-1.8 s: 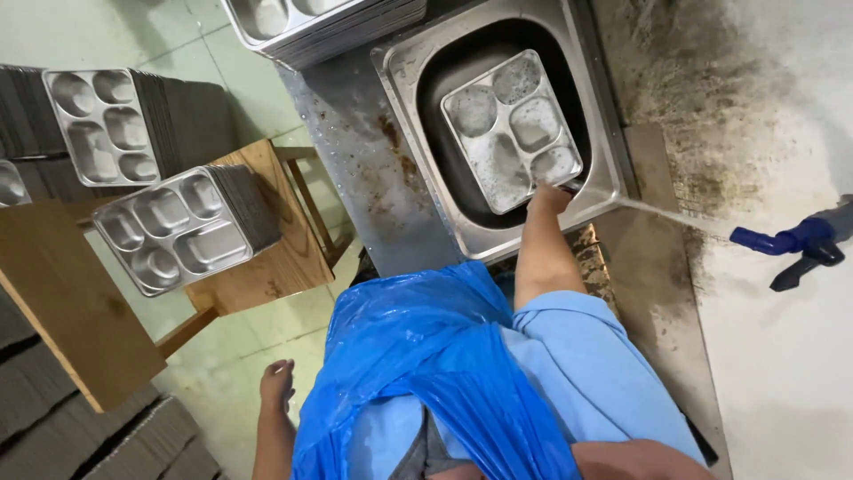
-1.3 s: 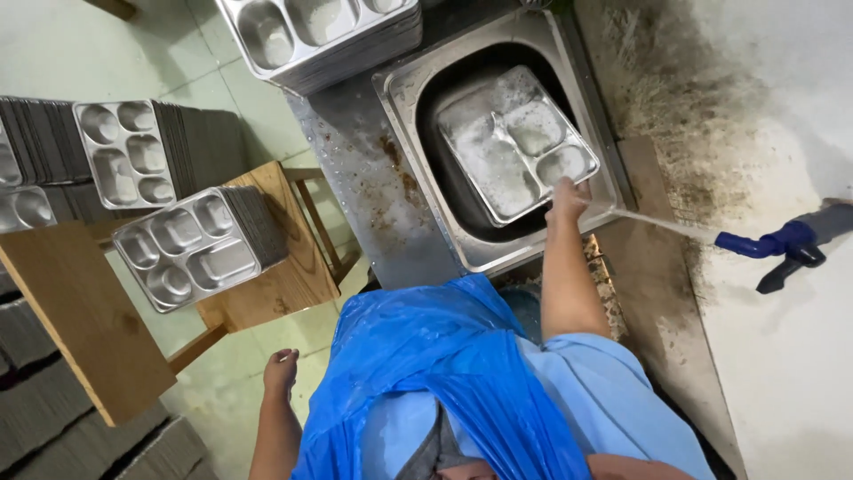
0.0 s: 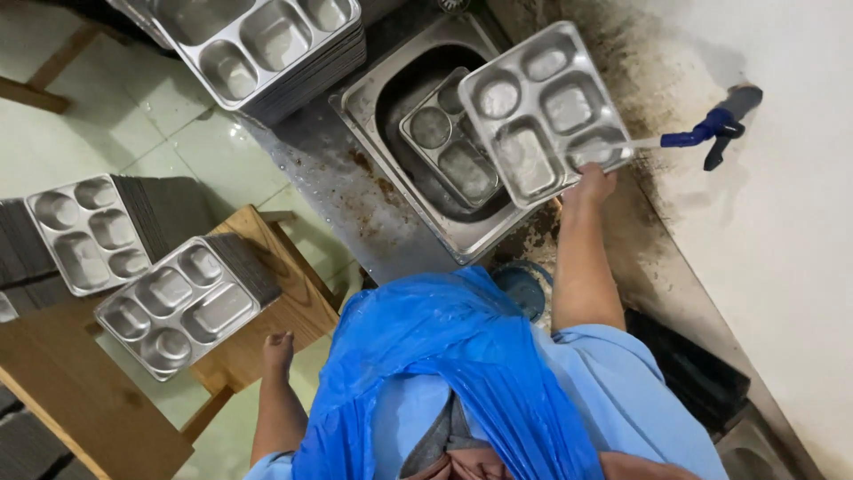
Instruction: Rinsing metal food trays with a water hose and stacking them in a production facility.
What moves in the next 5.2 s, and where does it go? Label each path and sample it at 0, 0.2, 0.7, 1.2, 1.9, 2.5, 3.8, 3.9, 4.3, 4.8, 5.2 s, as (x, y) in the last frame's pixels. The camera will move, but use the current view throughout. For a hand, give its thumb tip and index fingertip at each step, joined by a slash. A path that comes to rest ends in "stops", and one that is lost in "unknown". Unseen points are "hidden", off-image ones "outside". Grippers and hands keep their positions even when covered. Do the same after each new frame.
steel five-compartment food tray: (544, 115) (533, 122) (524, 167) (558, 198) (533, 178) (541, 153) (541, 202) (547, 206) (561, 217) (570, 208) (561, 171)
left hand: (291, 330)/(283, 333) (296, 335)/(288, 337) (302, 332)/(293, 333) (403, 208)/(403, 195) (479, 146)/(483, 126) (508, 147)/(523, 137) (536, 139)/(519, 123) (543, 143)/(530, 125) (577, 163)/(572, 128) (513, 158)/(514, 164) (481, 204)/(481, 184)
right hand: (577, 169)/(604, 161) (561, 171)/(588, 161) (556, 203)/(577, 206) (584, 244)/(610, 243) (574, 210)/(591, 207) (612, 145)/(581, 147) (620, 223)/(615, 220) (629, 230)/(625, 225) (644, 250)/(636, 241) (657, 247)/(639, 234) (634, 201)/(628, 193)

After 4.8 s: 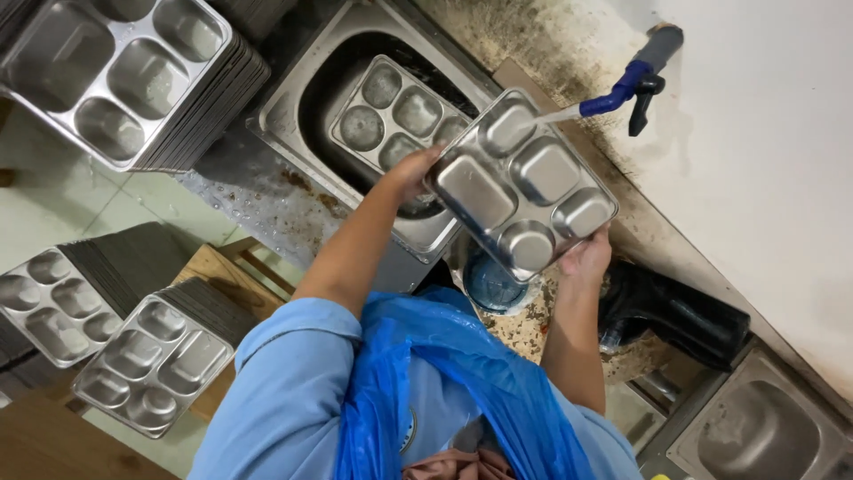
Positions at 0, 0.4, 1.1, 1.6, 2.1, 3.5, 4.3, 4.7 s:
steel five-compartment food tray: (522, 184) (503, 148) (238, 269) (150, 377) stops
steel five-compartment food tray: (397, 125) (397, 125) (397, 125) (397, 125) (397, 125) (407, 133) (458, 143) (445, 138)
left hand: (443, 149)/(448, 154) (420, 205)/(417, 182) (189, 346)/(150, 344) (80, 447)/(34, 463) (299, 425)/(283, 420) (308, 412)/(297, 410) (306, 295)/(301, 277) (444, 207)/(436, 173)
right hand: (608, 219)/(589, 206) (570, 178)/(565, 167) (281, 293)/(261, 272) (314, 255)/(316, 235) (461, 149)/(462, 148) (460, 145)/(472, 143) (492, 164)/(526, 143) (484, 157)/(521, 129)

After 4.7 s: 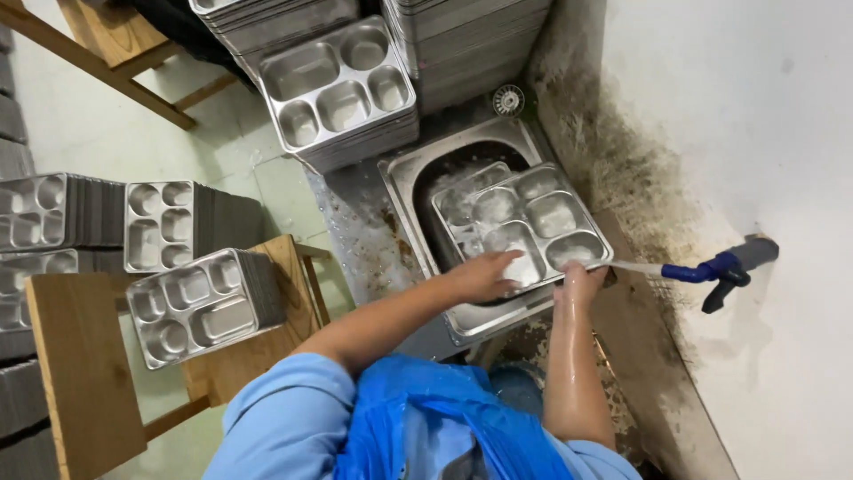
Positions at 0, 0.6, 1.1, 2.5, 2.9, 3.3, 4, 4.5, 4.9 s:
steel five-compartment food tray: (536, 231) (548, 233) (521, 256) (537, 220) (557, 235) (544, 256) (529, 261) (531, 247) (574, 262)
left hand: (513, 280)/(518, 251) (515, 238)/(518, 225) (463, 241)/(469, 242) (481, 246)/(494, 248) (494, 258)/(510, 259) (489, 248)/(494, 253) (507, 301)/(522, 297) (488, 268)/(478, 241) (500, 282)/(503, 265)
right hand: (561, 262)/(602, 255) (590, 234)/(589, 229) (629, 258)/(623, 245) (595, 256)/(585, 244) (584, 258)/(573, 245) (599, 244)/(585, 236) (582, 260)/(588, 255) (567, 280)/(590, 261) (599, 303)/(621, 292)

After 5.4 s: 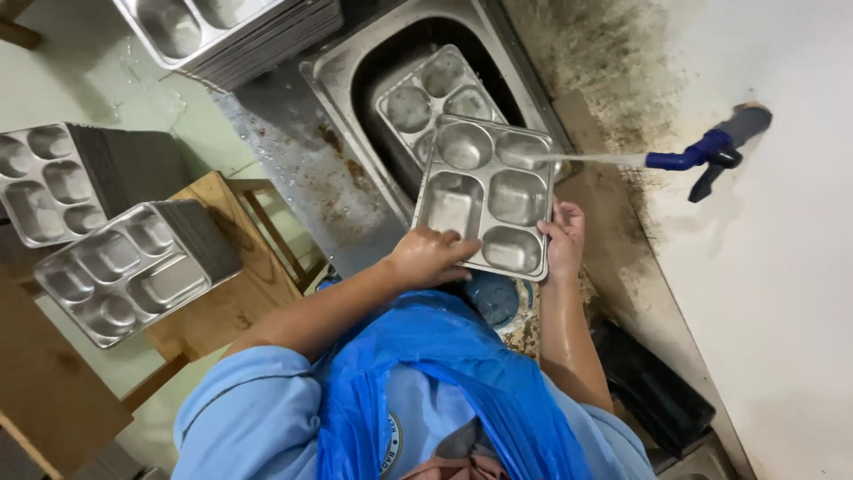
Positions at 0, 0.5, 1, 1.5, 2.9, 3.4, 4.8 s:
steel five-compartment food tray: (485, 196) (375, 175) (47, 297) (119, 277) stops
steel five-compartment food tray: (437, 104) (437, 104) (437, 104) (437, 104) (476, 102) (509, 134) (498, 164)
left hand: (468, 274)/(478, 237) (294, 204)/(296, 186) (17, 314)/outside (219, 288)/(204, 276) (229, 307)/(223, 304) (235, 301)/(229, 297) (231, 320)/(226, 315)
right hand: (541, 223)/(563, 207) (478, 187)/(470, 178) (393, 178)/(388, 176) (470, 157)/(472, 160) (518, 129)/(526, 129) (552, 164)/(556, 173) (534, 198)/(542, 209)

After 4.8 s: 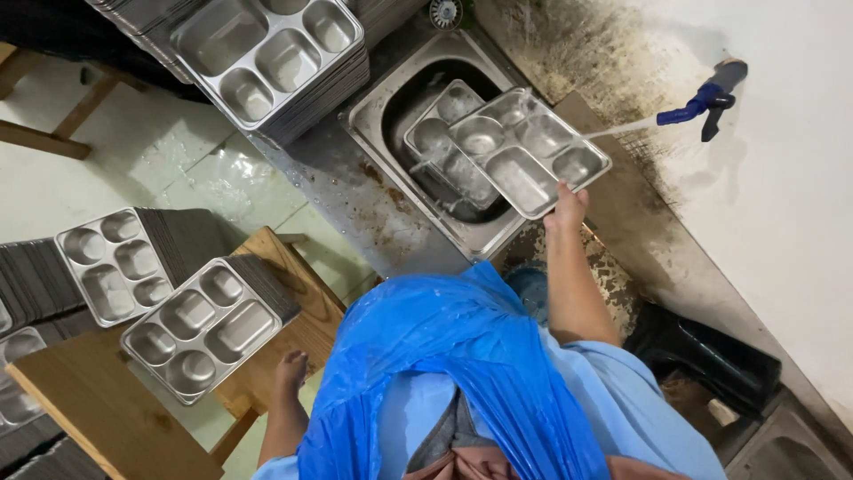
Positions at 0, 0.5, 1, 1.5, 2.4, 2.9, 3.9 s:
steel five-compartment food tray: (528, 152) (528, 142) (508, 155) (565, 158) (580, 171) (538, 159) (531, 128)
left hand: (307, 349)/(301, 347) (305, 319)/(297, 317) (316, 352)/(310, 350) (388, 218)/(382, 210) (514, 160)/(515, 158) (482, 146)/(488, 140) (512, 174)/(510, 176)
right hand: (562, 176)/(570, 184) (567, 150)/(581, 151) (557, 155)/(572, 156) (580, 191)/(587, 202) (559, 239)/(571, 232) (625, 116)/(619, 108) (627, 119)/(619, 119)

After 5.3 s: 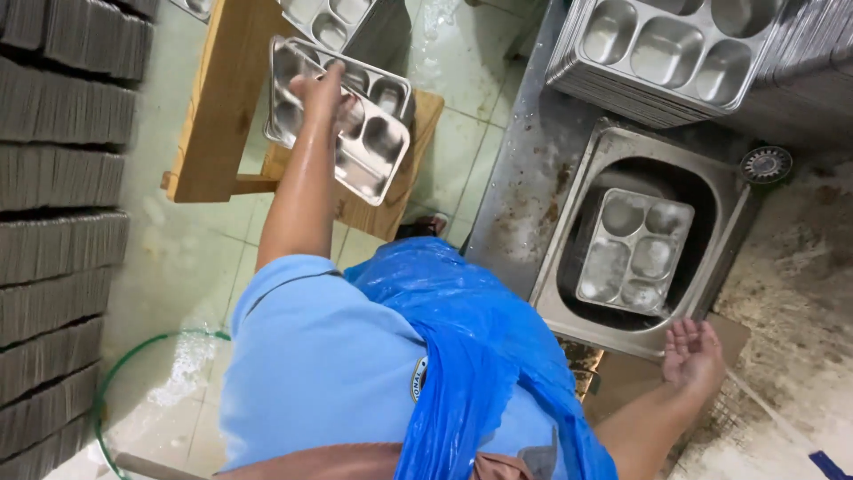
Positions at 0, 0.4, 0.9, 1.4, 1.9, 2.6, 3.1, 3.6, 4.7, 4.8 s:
steel five-compartment food tray: (634, 251) (634, 251) (634, 251) (634, 251) (667, 262) (682, 273) (726, 336) (731, 321) (783, 378) (782, 376)
left hand: (343, 75)/(307, 80) (388, 162)/(371, 154) (332, 261)/(316, 248) (343, 289)/(328, 279) (342, 277)/(328, 268) (348, 265)/(336, 254) (367, 251)/(357, 241) (387, 234)/(379, 222) (387, 224)/(379, 212) (388, 223)/(379, 210)
right hand: (708, 331)/(705, 323) (723, 353)/(718, 345) (653, 298)/(649, 301) (626, 309)/(631, 322) (613, 316)/(608, 317) (656, 308)/(668, 308) (721, 356)/(713, 370) (731, 353)/(729, 361) (760, 386)/(785, 400) (768, 386)/(799, 399)

